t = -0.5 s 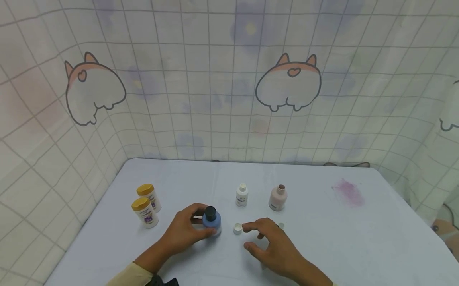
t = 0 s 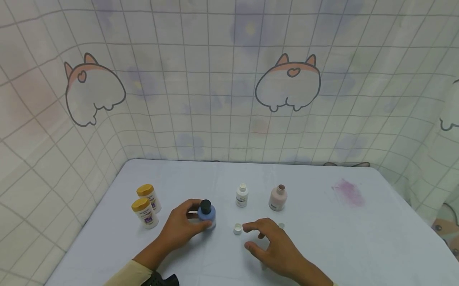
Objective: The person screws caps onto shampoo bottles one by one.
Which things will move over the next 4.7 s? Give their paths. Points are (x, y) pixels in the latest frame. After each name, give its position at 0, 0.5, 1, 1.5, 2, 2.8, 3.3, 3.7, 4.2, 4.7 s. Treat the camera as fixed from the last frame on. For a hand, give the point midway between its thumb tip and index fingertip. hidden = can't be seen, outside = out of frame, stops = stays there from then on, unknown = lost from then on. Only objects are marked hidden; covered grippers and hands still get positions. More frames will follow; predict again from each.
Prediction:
blue shampoo bottle with black cap: (207, 214) (203, 210) (200, 206) (196, 201) (193, 199) (190, 197) stops
left hand: (209, 210) (206, 206) (203, 201) (199, 197) (196, 194) (192, 193) (191, 193) (189, 194) (214, 204) (225, 201)
right hand: (244, 234) (244, 234) (244, 233) (245, 232) (246, 232) (246, 232) (246, 233) (246, 232) (246, 230) (245, 224)

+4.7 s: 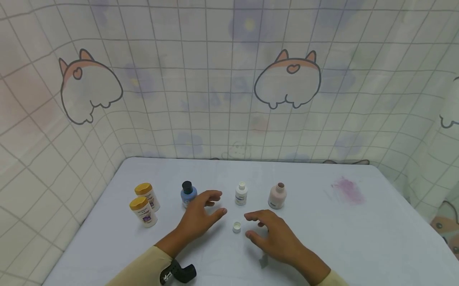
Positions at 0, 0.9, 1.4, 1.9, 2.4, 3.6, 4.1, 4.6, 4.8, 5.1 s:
small white shampoo bottle: (241, 194) (241, 194) (241, 194) (241, 194) (241, 194) (238, 198) (237, 204) (235, 211) (234, 213) (235, 217)
white bottle cap: (237, 227) (237, 227) (237, 227) (237, 227) (237, 226) (240, 227) (244, 227) (249, 228) (252, 227) (253, 227)
left hand: (224, 200) (233, 192) (235, 190) (238, 191) (241, 190) (238, 194) (237, 201) (236, 208) (235, 210) (235, 214)
right hand: (244, 223) (235, 217) (234, 218) (234, 218) (234, 220) (238, 222) (240, 223) (246, 224) stops

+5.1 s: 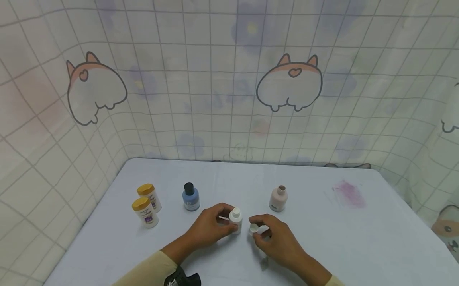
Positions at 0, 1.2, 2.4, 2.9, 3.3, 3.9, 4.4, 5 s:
small white shampoo bottle: (236, 218) (236, 233) stops
white bottle cap: (254, 229) (255, 230) (251, 229) (247, 228) (246, 228) (246, 228) (244, 225) (240, 223)
left hand: (236, 216) (236, 229) stops
right hand: (250, 225) (251, 227) (247, 225) (245, 225) (244, 226) (243, 225) (240, 223) (235, 221)

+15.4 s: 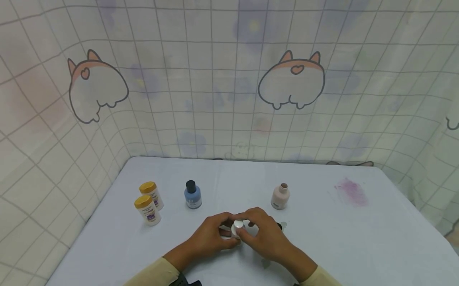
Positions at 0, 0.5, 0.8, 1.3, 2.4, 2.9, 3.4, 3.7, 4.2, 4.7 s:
small white shampoo bottle: (237, 232) (238, 232) (237, 232) (237, 232) (237, 231) (238, 227) (236, 223) (234, 219) (232, 213) (232, 208)
white bottle cap: (239, 225) (238, 224) (238, 225) (238, 225) (239, 223) (238, 221) (235, 216) (234, 211) (232, 204) (232, 199)
left hand: (239, 227) (240, 228) (240, 228) (239, 228) (240, 227) (240, 224) (237, 220) (235, 215) (233, 209) (233, 204)
right hand: (234, 222) (234, 222) (234, 221) (234, 223) (235, 220) (240, 219) (244, 219) (247, 220) (252, 219) (259, 220)

